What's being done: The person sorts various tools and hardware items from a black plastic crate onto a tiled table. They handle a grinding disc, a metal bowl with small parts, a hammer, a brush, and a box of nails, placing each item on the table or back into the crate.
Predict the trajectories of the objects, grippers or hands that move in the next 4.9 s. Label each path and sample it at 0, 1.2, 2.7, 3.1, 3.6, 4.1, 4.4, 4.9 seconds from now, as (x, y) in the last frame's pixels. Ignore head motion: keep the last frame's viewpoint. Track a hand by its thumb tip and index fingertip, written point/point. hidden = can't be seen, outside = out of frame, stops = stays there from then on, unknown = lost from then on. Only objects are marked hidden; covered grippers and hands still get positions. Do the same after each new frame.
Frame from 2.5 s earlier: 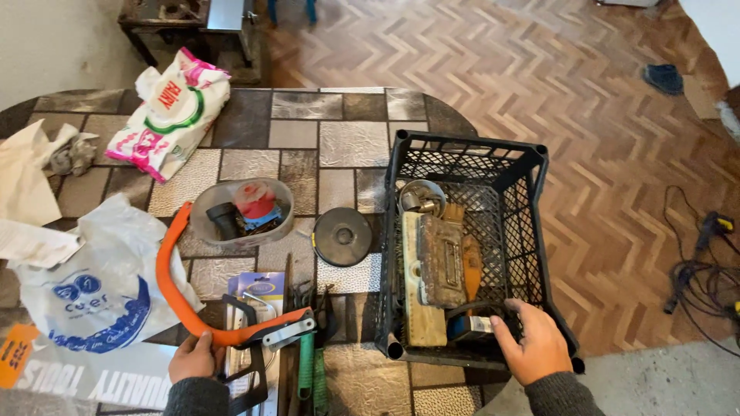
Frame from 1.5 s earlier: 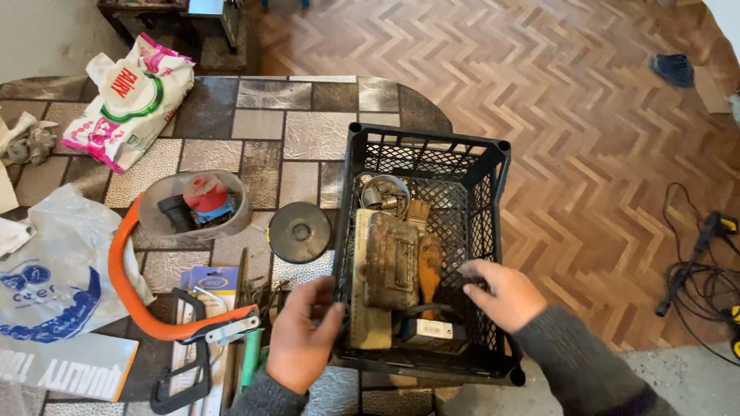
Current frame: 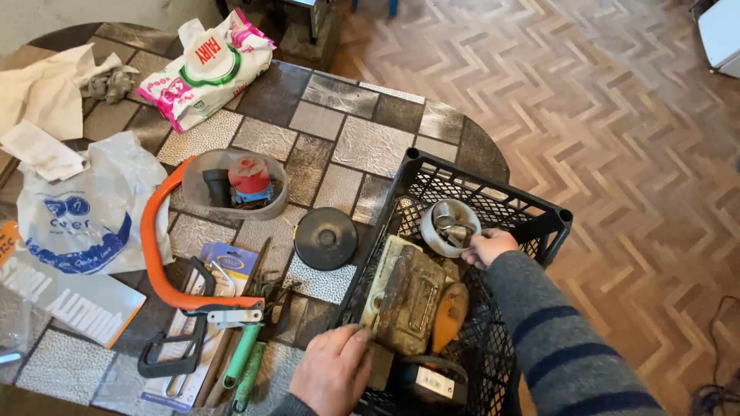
black plastic crate: (453, 295) (453, 267) stops
round metal bowl of small parts: (450, 228) (318, 313) (233, 313) (277, 275) (271, 232) (296, 224) stops
oval clear plastic tub: (235, 185) (235, 185) (235, 185) (221, 182) (195, 213) (179, 210) stops
red and blue plastic plug: (250, 180) (250, 180) (250, 180) (250, 180) (250, 180) (241, 210) (227, 209) (95, 279)
left hand: (372, 350)/(371, 333) (276, 325)/(291, 311) (187, 308)/(212, 295) (216, 226)/(224, 209) (201, 253)/(208, 247) (253, 217)/(208, 196) (233, 219)/(200, 194) (114, 292)/(66, 263)
right hand: (475, 237)/(476, 235) (353, 313)/(351, 284) (263, 314)/(267, 304) (300, 293)/(309, 281) (288, 255)/(295, 252) (310, 246)/(314, 246) stops

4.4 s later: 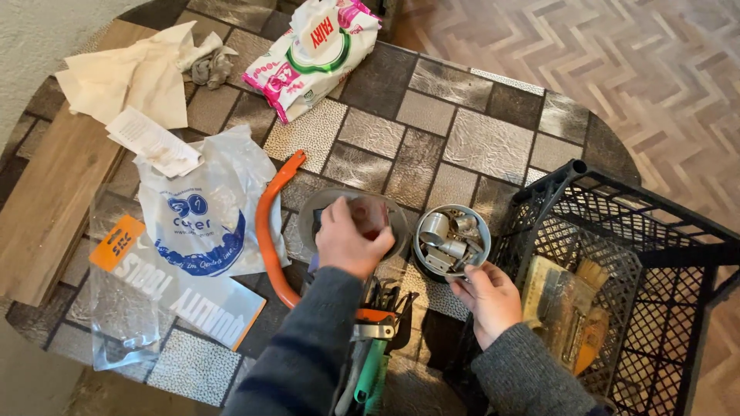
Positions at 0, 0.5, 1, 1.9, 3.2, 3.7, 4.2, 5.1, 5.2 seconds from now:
round metal bowl of small parts: (452, 242) (446, 244) (432, 242) (434, 243) (450, 238) (438, 239) (437, 241) (442, 237) (444, 237)
red and blue plastic plug: (368, 216) (237, 289) (247, 327) stops
silver metal cylinder fitting: (435, 229) (435, 229) (435, 229) (409, 226) hidden (388, 218) stops
silver metal cylinder fitting: hidden hidden hidden hidden (446, 228) (386, 196) (363, 217) hidden hidden
left hand: (384, 232)/(342, 199) (260, 303)/(214, 272) (276, 334)/(229, 313) (393, 228)/(389, 229) (444, 235)/(435, 223) (392, 207)/(385, 197) (368, 221)/(360, 209) (428, 234)/(424, 228) (444, 246)/(440, 242)
right hand: (469, 266)/(473, 264) (466, 269)/(467, 261) (457, 266)/(455, 258) stops

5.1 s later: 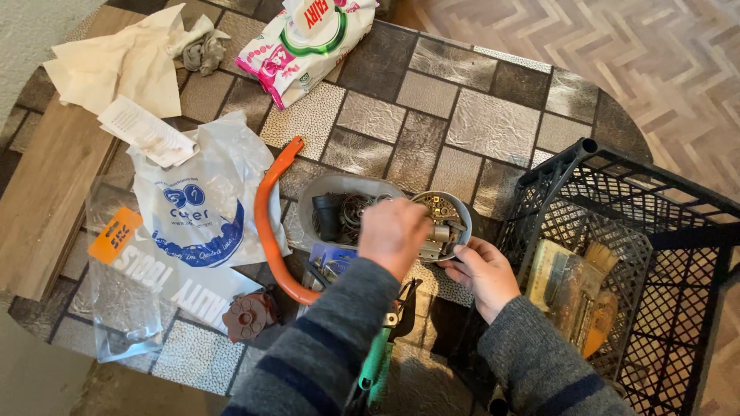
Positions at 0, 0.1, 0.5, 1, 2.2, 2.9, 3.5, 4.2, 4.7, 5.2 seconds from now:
silver metal cylinder fitting: (439, 232) (438, 231) (430, 224) (420, 214) (376, 203) hidden hidden (362, 197) stops
left hand: (426, 221)/(422, 215) (442, 233)/(438, 229) (454, 229)/(452, 229) (421, 208)/(418, 197) (388, 207)/(379, 198) (387, 211)/(386, 204) (352, 195)/(346, 194) (448, 225)/(446, 225) (427, 204)/(431, 203) (317, 196)/(315, 199)

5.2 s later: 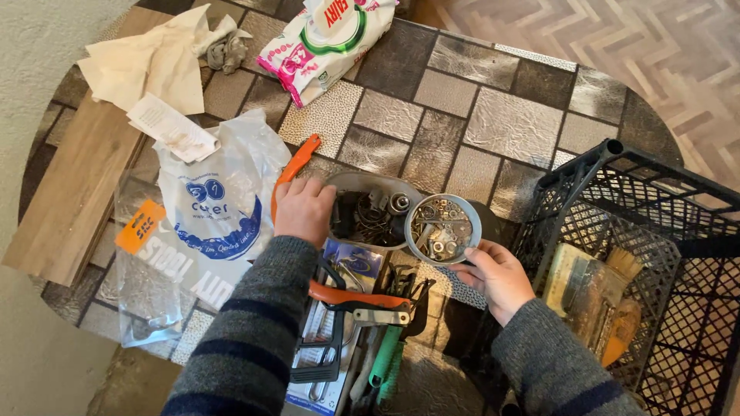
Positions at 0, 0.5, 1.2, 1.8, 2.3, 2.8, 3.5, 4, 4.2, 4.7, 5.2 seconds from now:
small rusty metal piece: hidden hidden hidden hidden hidden hidden hidden hidden (389, 191) (325, 194) (332, 182)
left hand: (332, 194)/(330, 197) (326, 217)/(321, 217) (420, 219)/(416, 222) (403, 215)/(398, 212) (308, 212)/(306, 206) (320, 200)/(315, 199) (401, 213)/(399, 213) (427, 210)/(423, 213) (391, 201)/(388, 189) (323, 200)/(317, 193) (331, 191)/(321, 187)

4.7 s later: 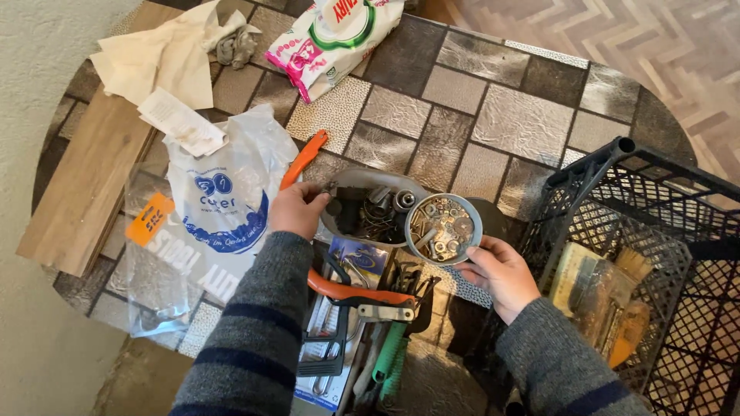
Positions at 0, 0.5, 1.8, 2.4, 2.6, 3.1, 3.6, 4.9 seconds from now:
small rusty metal piece: (330, 191) (337, 178) (199, 171) (232, 175) (244, 176) stops
left hand: (328, 197)/(321, 189) (336, 188)/(326, 183) (201, 173)/(195, 178) (268, 178)/(267, 173) (334, 186)/(331, 180) (338, 169)/(340, 175) (412, 213)/(412, 219) (337, 226)/(334, 211)

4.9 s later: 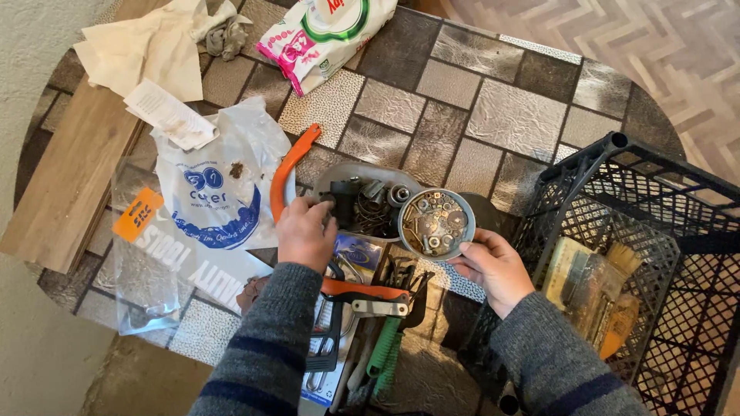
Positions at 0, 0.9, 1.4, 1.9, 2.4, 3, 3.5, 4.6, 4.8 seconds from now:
round metal bowl of small parts: (436, 224) (446, 223) (443, 224) (441, 225) (440, 224) (439, 224) (433, 223) (425, 223) (411, 221)
small eye bolt: hidden hidden hidden hidden hidden (423, 209) (363, 193) hidden hidden
left hand: (333, 221)/(330, 205) (426, 237)/(421, 237) (439, 220)/(431, 226) (445, 223)/(436, 226) (436, 222)/(431, 225) (416, 215)/(421, 210) (365, 214)/(365, 193) (398, 229)/(390, 220) (388, 231)/(380, 221)
right hand: (460, 246)/(464, 234) (460, 245)/(465, 234) (458, 245)/(463, 235) (458, 244)/(462, 236) (459, 245)/(462, 237) (462, 244)/(465, 235) (457, 242)/(460, 236) (452, 242)/(453, 231) (441, 242)/(442, 225)

